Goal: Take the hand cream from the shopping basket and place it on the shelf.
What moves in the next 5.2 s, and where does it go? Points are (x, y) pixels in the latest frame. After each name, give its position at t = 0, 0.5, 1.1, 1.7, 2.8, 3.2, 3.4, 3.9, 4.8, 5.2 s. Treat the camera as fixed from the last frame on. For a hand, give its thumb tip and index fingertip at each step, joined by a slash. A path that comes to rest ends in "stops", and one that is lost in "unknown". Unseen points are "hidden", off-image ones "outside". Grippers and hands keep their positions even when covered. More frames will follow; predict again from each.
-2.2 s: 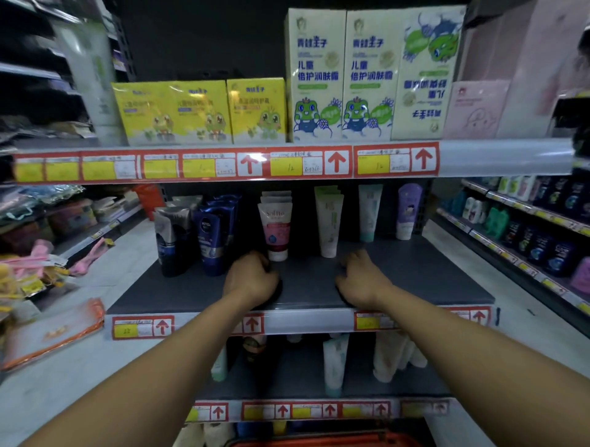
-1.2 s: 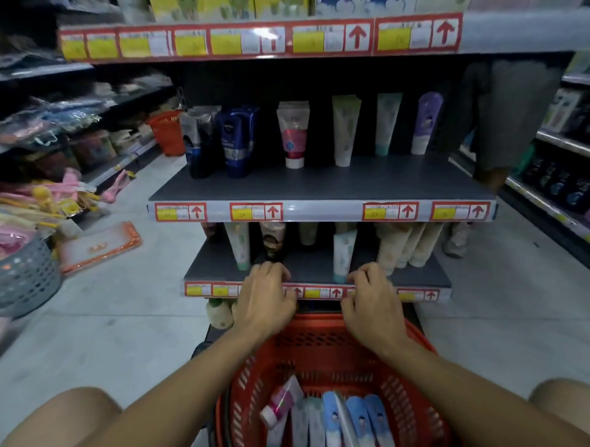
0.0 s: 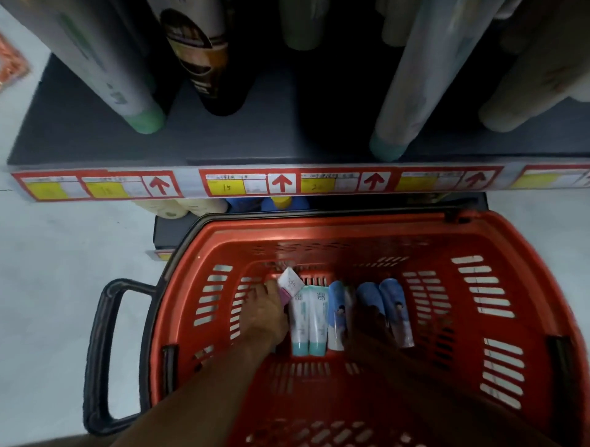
white tube with light green end: hidden hidden (347, 291) (383, 300) hidden hidden hidden hidden hidden hidden
left hand: (284, 311)/(270, 280) (299, 314)/(274, 284) (310, 325)/(279, 297) (306, 339)/(275, 303) unknown

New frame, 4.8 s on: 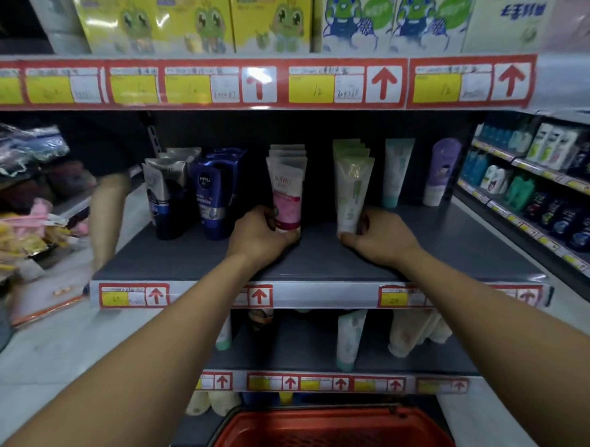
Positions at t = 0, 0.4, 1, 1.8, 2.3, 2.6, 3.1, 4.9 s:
left hand: (301, 231)/(281, 218) (301, 231)/(281, 217) (300, 230)/(280, 216) (299, 230)/(279, 217) (286, 228)/(270, 219) (286, 244)/(279, 236) (311, 314)/(315, 300) outside
right hand: (340, 234)/(355, 229) (342, 232)/(358, 233) (344, 231)/(358, 227) (344, 230)/(357, 227) (349, 236)/(359, 219) (372, 239)/(381, 228) (365, 323)/(373, 296) outside

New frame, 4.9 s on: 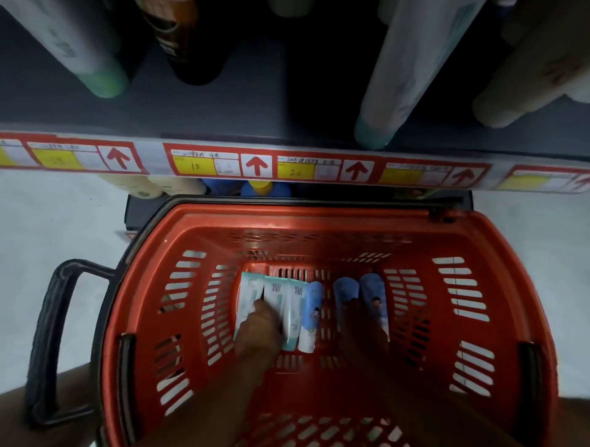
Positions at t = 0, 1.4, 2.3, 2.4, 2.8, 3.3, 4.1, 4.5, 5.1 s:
white and teal tube: (274, 302) (344, 334) hidden hidden hidden hidden hidden hidden hidden
blue cartoon tube: (347, 300) (454, 323) hidden hidden hidden hidden hidden hidden hidden
left hand: (275, 318)/(258, 303) (347, 351)/(314, 312) unknown
right hand: (352, 304)/(350, 306) (407, 335)/(435, 323) unknown

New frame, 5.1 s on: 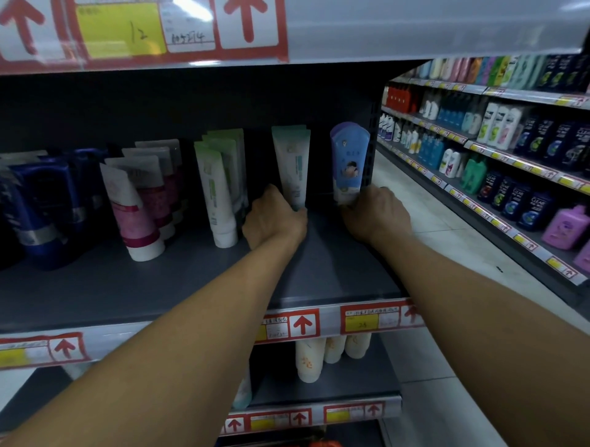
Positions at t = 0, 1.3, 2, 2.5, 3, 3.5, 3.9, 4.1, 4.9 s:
left hand: (303, 206)/(278, 199) (308, 258)/(300, 232) outside/(112, 422) outside outside outside outside outside outside
right hand: (342, 205)/(362, 197) (338, 254)/(363, 265) outside/(214, 412) outside outside outside outside outside outside

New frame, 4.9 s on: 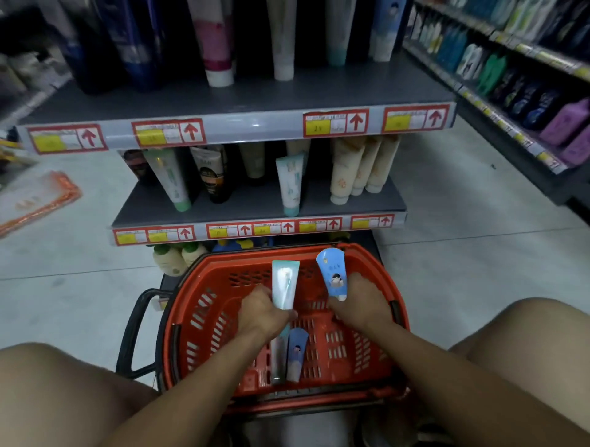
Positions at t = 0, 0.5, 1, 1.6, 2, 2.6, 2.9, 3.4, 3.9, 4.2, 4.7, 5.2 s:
white and teal tube: (284, 286) (334, 204) (397, 21) (381, 0) (374, 10) (355, 7) (354, 6) (353, 7) (351, 9) (350, 11) (347, 19) (347, 19)
blue cartoon tube: (334, 274) (388, 187) (464, 32) (433, 12) (423, 17) (404, 13) (402, 11) (402, 8) (401, 9) (401, 10) stops
left hand: (296, 315)/(275, 300) (348, 239)/(317, 222) (396, 99)/(362, 73) (387, 62)/(356, 38) (378, 71)/(347, 57) (361, 62)/(330, 43) (361, 56)/(329, 42) (357, 57)/(329, 43) (355, 55)/(328, 42) (355, 57)/(327, 44) (354, 71)/(334, 50) (334, 78)/(332, 67)
right hand: (329, 297)/(346, 290) (363, 215)/(381, 209) (420, 87)/(443, 77) (403, 61)/(424, 49) (395, 76)/(412, 78) (382, 64)/(402, 57) (381, 60)/(401, 57) (384, 58)/(400, 61) (385, 56)/(400, 57) (385, 58)/(399, 60) (385, 62)/(412, 57) (379, 75)/(389, 69)

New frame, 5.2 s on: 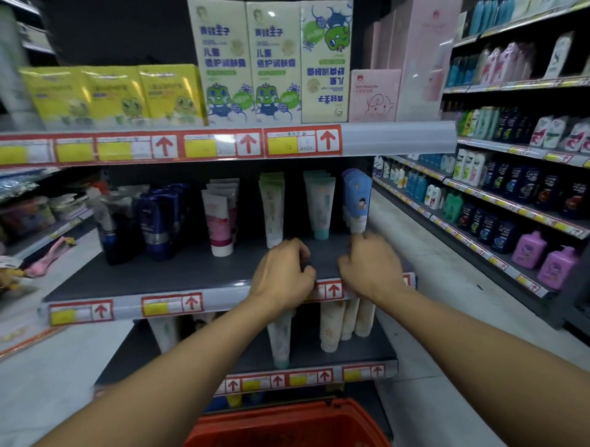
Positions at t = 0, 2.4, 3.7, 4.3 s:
white and teal tube: hidden outside (274, 428) (336, 280)
blue cartoon tube: hidden outside (324, 411) (376, 274)
left hand: (309, 264)/(308, 255) outside outside/(264, 445) (347, 314)/(325, 291)
right hand: (346, 255)/(354, 250) outside (316, 443)/(325, 427) (364, 305)/(375, 293)

